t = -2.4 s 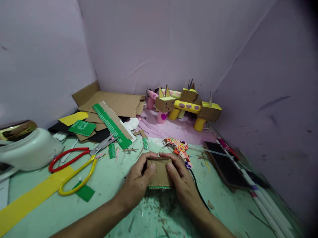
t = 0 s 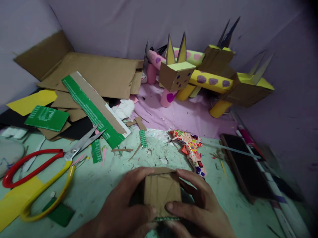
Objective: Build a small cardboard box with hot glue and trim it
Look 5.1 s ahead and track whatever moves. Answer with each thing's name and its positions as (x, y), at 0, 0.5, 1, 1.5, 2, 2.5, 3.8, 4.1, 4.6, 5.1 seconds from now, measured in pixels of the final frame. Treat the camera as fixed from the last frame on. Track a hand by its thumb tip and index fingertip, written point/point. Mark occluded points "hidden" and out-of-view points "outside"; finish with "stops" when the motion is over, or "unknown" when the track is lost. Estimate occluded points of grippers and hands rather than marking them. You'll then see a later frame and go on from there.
small brown cardboard box: (162, 194) (162, 193) (163, 193) (162, 191) (153, 173) (172, 179) (165, 189) (164, 190) (178, 194) (162, 185)
left hand: (148, 204)/(155, 174) (155, 206)/(163, 198) (147, 205)/(154, 208) (144, 200)/(145, 181) (146, 186)/(136, 165) (152, 223)/(151, 182) (159, 207)/(149, 162) (160, 211)/(147, 162) outside/(158, 159) (159, 215)/(163, 168)
right hand: (168, 219)/(168, 208) (171, 212)/(168, 208) (168, 221)/(179, 165) (167, 215)/(181, 166) (160, 222)/(187, 163) (158, 225)/(177, 149) (167, 216)/(170, 157) (168, 216)/(170, 157) (196, 209)/(173, 162) (172, 197)/(178, 166)

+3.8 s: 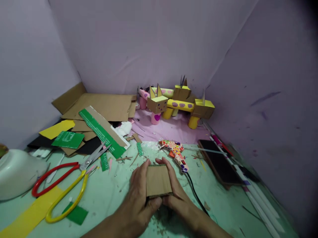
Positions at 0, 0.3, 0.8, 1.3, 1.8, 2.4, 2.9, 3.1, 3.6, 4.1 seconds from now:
small brown cardboard box: (158, 180) (158, 180) (164, 175) (155, 174) (151, 175) (157, 187) (154, 212) (151, 212) (158, 208) (163, 211)
left hand: (156, 197)/(145, 162) (156, 199)/(144, 161) (164, 202)/(151, 157) (154, 193)/(154, 162) (156, 191)/(146, 156) (145, 197)/(158, 177) (152, 193)/(155, 190) (154, 197)/(153, 193) (160, 185)/(166, 182) (167, 200)/(165, 194)
right hand: (161, 200)/(161, 158) (162, 198)/(161, 158) (174, 180)/(160, 157) (163, 183)/(165, 161) (167, 183)/(168, 188) (167, 181)/(168, 186) (172, 202)/(168, 183) (168, 193)/(165, 178) (165, 204)/(156, 176) (168, 185)/(161, 184)

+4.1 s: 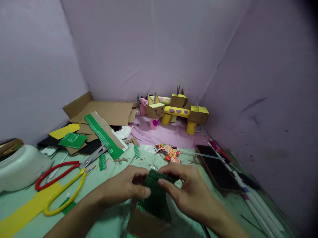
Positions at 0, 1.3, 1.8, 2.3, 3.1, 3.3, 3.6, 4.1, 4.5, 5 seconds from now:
small brown cardboard box: (152, 205) (165, 168) (145, 158) (160, 167) (157, 180) (156, 182) (155, 181) (155, 181) stops
right hand: (159, 182)/(152, 180) (181, 168)/(174, 171) (162, 172)/(158, 170) (161, 177)/(161, 180) (159, 184)/(160, 183) (159, 184)/(158, 182) (154, 181)/(154, 178) (156, 181)/(156, 181) (154, 185)/(154, 174) (154, 182)/(155, 173)

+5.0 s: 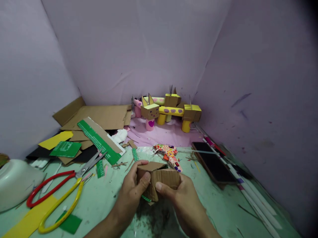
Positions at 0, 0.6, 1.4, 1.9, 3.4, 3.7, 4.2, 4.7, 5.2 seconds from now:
small brown cardboard box: (156, 180) (157, 173) (158, 183) (156, 179) (151, 177) (150, 178) (152, 175) (152, 176) (153, 178)
left hand: (150, 171)/(147, 162) (148, 186)/(151, 157) (159, 204)/(154, 162) (156, 188)/(156, 170) (143, 170)/(140, 159) (143, 169)/(140, 158) (143, 180)/(142, 162) (153, 191)/(148, 165) (158, 195)/(149, 160)
right hand: (154, 184)/(155, 175) (160, 184)/(152, 184) (163, 194)/(160, 179) (161, 190)/(159, 175) (162, 181)/(159, 178) (162, 183)/(160, 177) (158, 185)/(159, 161) (156, 187)/(157, 165) (153, 192)/(158, 159)

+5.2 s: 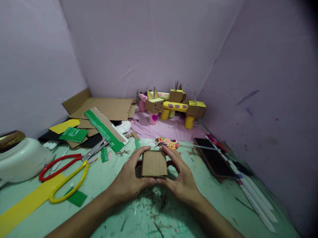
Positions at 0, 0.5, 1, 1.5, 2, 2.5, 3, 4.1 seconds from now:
left hand: (159, 178)/(151, 149) (153, 181)/(152, 153) (155, 186)/(153, 150) (149, 172)/(147, 148) (153, 175)/(150, 152) (153, 180)/(149, 152) (153, 170)/(151, 152) (156, 170)/(153, 155)
right hand: (154, 176)/(160, 148) (159, 178)/(162, 152) (155, 182)/(162, 146) (160, 178)/(165, 148) (162, 171)/(161, 149) (165, 173)/(166, 150) (170, 168)/(170, 141) (159, 163)/(161, 143)

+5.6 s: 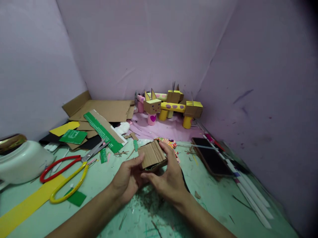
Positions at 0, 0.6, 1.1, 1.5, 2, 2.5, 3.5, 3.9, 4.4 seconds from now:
small brown cardboard box: (153, 156) (155, 161) (153, 160) (152, 161) (153, 163) (153, 165) (153, 167) (152, 166) (152, 172)
left hand: (145, 153)/(152, 150) (152, 161)/(155, 156) (147, 159)/(153, 157) (145, 158)/(151, 160) (146, 159)/(153, 165) (145, 152)/(142, 144) (150, 179)/(152, 168) (150, 175)/(153, 157) (150, 165)/(152, 161)
right hand: (143, 173)/(158, 142) (145, 174)/(161, 152) (148, 168)/(158, 150) (154, 165)/(158, 150) (153, 170)/(156, 144) (153, 168)/(154, 154) (157, 180)/(163, 166) (156, 172)/(162, 166) (154, 159)/(157, 166)

